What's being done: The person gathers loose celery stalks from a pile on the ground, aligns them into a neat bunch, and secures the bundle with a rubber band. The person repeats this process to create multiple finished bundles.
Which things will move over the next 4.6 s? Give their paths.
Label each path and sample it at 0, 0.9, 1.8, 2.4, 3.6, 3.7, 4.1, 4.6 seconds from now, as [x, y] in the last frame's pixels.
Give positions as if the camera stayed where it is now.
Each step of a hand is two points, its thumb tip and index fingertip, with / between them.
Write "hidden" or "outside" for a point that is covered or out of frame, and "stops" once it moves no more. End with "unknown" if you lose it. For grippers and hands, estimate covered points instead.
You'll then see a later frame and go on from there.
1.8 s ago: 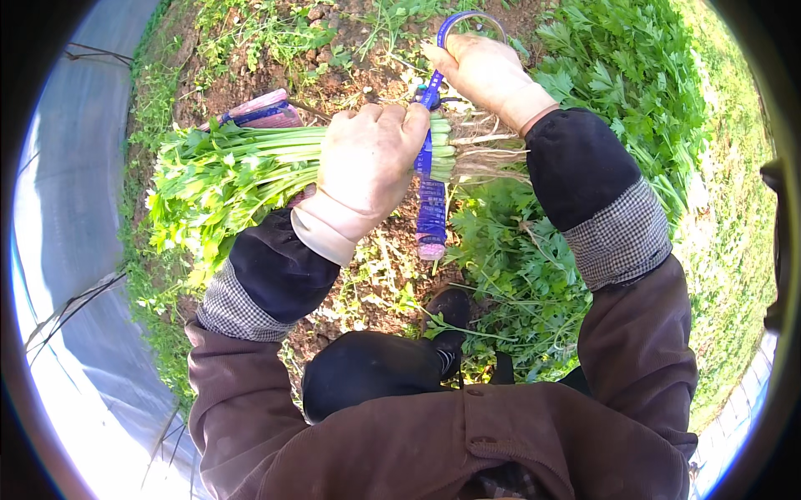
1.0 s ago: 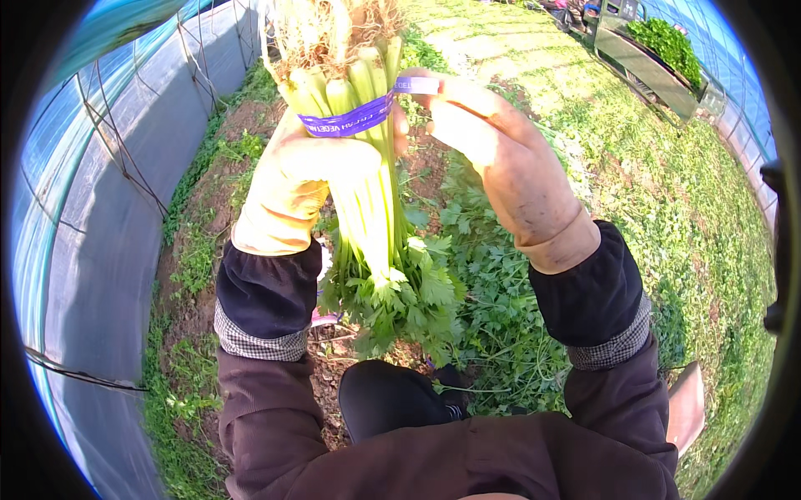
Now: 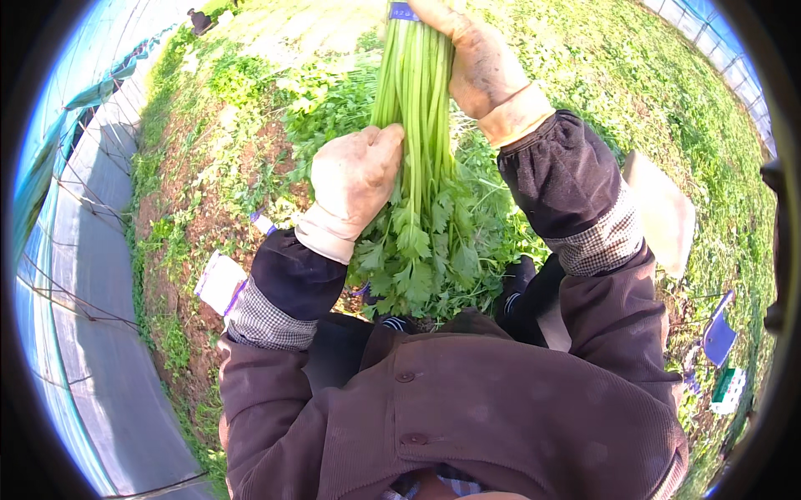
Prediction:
banded celery bunch: [421, 131] [542, 166] [571, 149] stops
purple band: [404, 11] [538, 104] [564, 122] stops
loose celery bunch: hidden hidden [414, 158] [414, 158] [409, 162] [413, 156] [407, 171] [437, 208]
left hand: [384, 154]/[393, 139] [526, 216]/[512, 188] [389, 138]/[382, 125] [386, 143]/[376, 130] [362, 84]/[357, 80] [343, 66]/[339, 68] [422, 179]/[423, 163] [376, 90]/[373, 79]
right hand: [418, 4]/[396, 9] [531, 137]/[533, 133] [472, 158]/[478, 142] [429, 150]/[429, 145] [438, 139]/[427, 143] [443, 132]/[433, 134] [436, 155]/[424, 159] [458, 183]/[453, 188]

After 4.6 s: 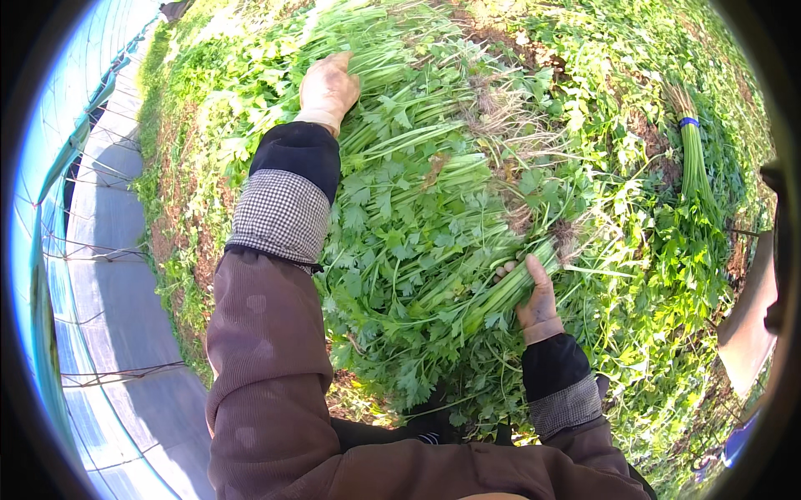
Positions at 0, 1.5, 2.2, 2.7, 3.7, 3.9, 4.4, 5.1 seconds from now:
loose celery bunch: [491, 304] [516, 339] outside outside [672, 478] outside outside hidden
left hand: [359, 75]/[349, 53] [366, 119]/[363, 97] [523, 480]/[569, 367] outside/[591, 473] [535, 475]/[552, 432] [522, 400]/[517, 377] [619, 397]/[616, 374] [619, 318]/[632, 304]
right hand: [529, 255]/[520, 256] [567, 288]/[539, 273] outside/[608, 477] outside unknown

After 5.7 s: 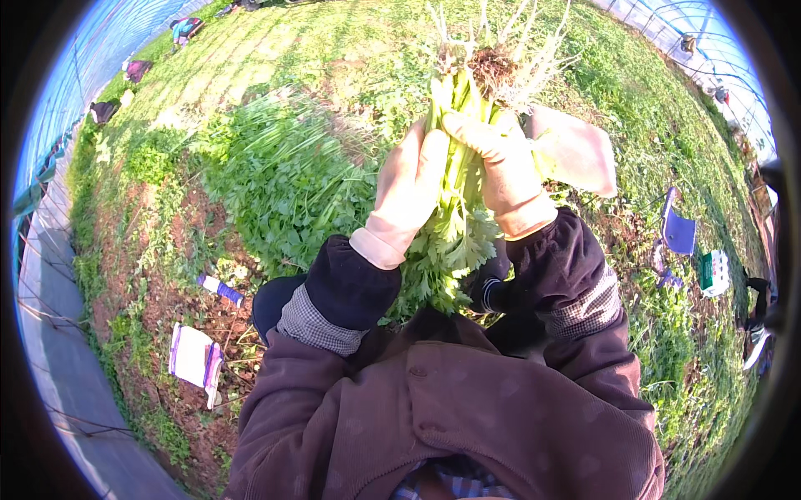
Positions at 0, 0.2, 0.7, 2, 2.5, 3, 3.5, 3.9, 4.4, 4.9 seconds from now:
loose celery bunch: [459, 175] [465, 196] [473, 196] [452, 226] [465, 219] [501, 183] [501, 188] [500, 188] [510, 181] [505, 176]
left hand: [436, 134]/[433, 122] [459, 132]/[454, 133] [479, 228]/[483, 199] [430, 243]/[427, 248] [431, 195]/[442, 213] [433, 159]/[419, 151] [361, 176]/[363, 168] [472, 181]/[470, 174] [352, 173]/[353, 179] [489, 184]/[474, 151]
right hand: [454, 127]/[442, 109] [479, 131]/[461, 115] [500, 73]/[482, 64] [453, 258]/[447, 260] [472, 245]/[469, 245] [546, 213]/[539, 206] [550, 208]/[541, 195] [549, 198]/[533, 173] [580, 187]/[555, 161] [567, 162]/[523, 141]

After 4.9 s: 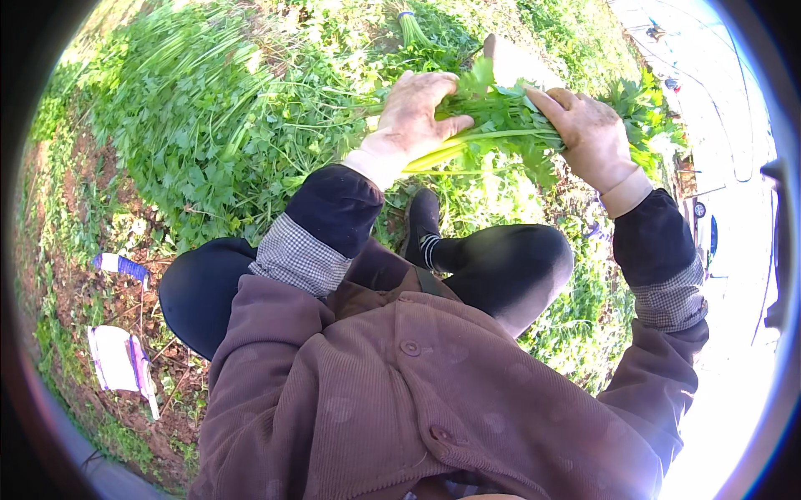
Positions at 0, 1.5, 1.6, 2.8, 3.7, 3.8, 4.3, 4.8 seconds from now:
loose celery bunch: [494, 122] [394, 152] [402, 158] [395, 173] [396, 172] [395, 170] [404, 169] [406, 155]
left hand: [471, 126]/[457, 81] [259, 94]/[233, 90] [280, 108]/[257, 98] [362, 118]/[351, 123] [323, 85]/[313, 86] [359, 127]/[347, 123] [394, 155]/[393, 152] [323, 7]/[323, 10]
right hand: [570, 129]/[529, 92] [430, 190]/[421, 181] [428, 194]/[419, 186] [434, 204]/[437, 198] [437, 202]/[437, 194] [437, 200]/[437, 193] [434, 197]/[436, 187] [445, 192]/[431, 183]

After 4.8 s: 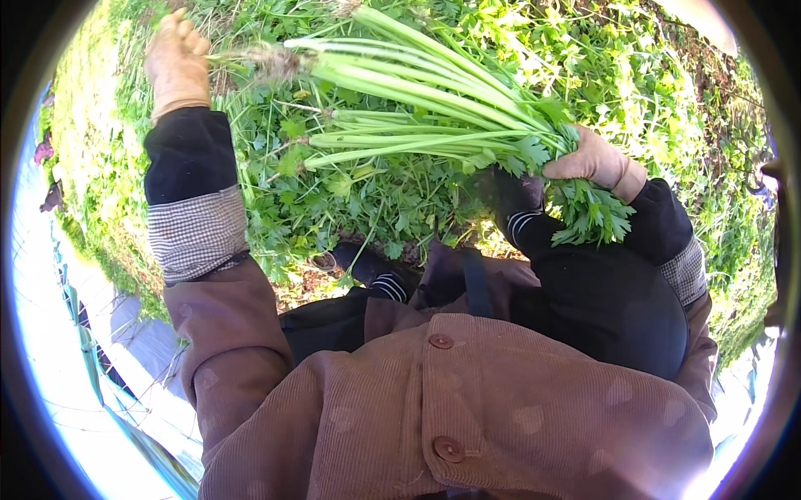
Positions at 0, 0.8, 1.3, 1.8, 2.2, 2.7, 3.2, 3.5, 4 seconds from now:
loose celery bunch: [469, 106] [498, 102] [479, 108] [498, 113] [488, 109] [500, 109] [506, 111] [506, 111] [512, 87]
left hand: [174, 8]/[182, 6] [494, 121]/[488, 142] [265, 37]/[273, 38] [450, 93]/[447, 73] [298, 20]/[297, 19] [458, 86]/[445, 85] [473, 128]/[474, 108] [464, 117]/[467, 107] [224, 53]/[207, 53]
right hand: [544, 174]/[524, 145] [550, 160]/[543, 167] [545, 182]/[535, 180] [548, 178]/[531, 171] [558, 173]/[531, 167] [548, 169]/[535, 167] [542, 164]/[527, 153] [535, 170]/[521, 159] [562, 142]/[548, 157]

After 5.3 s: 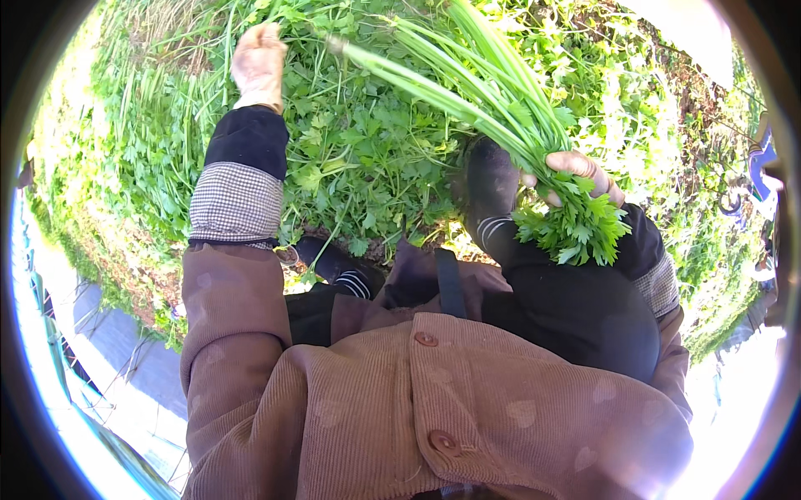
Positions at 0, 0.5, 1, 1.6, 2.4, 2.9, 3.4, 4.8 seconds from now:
loose celery bunch: [501, 106] [502, 107] [496, 113] [508, 110] [509, 108] [510, 91] [506, 99] [460, 80]
left hand: [275, 28]/[281, 27] [442, 89]/[423, 87] [378, 47]/[392, 57] [435, 107]/[445, 126] [209, 36]/[211, 36] [418, 48]/[420, 54] [436, 148]/[445, 161] outside
right hand: [545, 158]/[527, 174] [542, 152]/[526, 173] [529, 163]/[509, 172] [543, 163]/[526, 174] [570, 175]/[541, 180] [571, 166]/[530, 162] [536, 160]/[520, 154] [482, 128]/[487, 131]

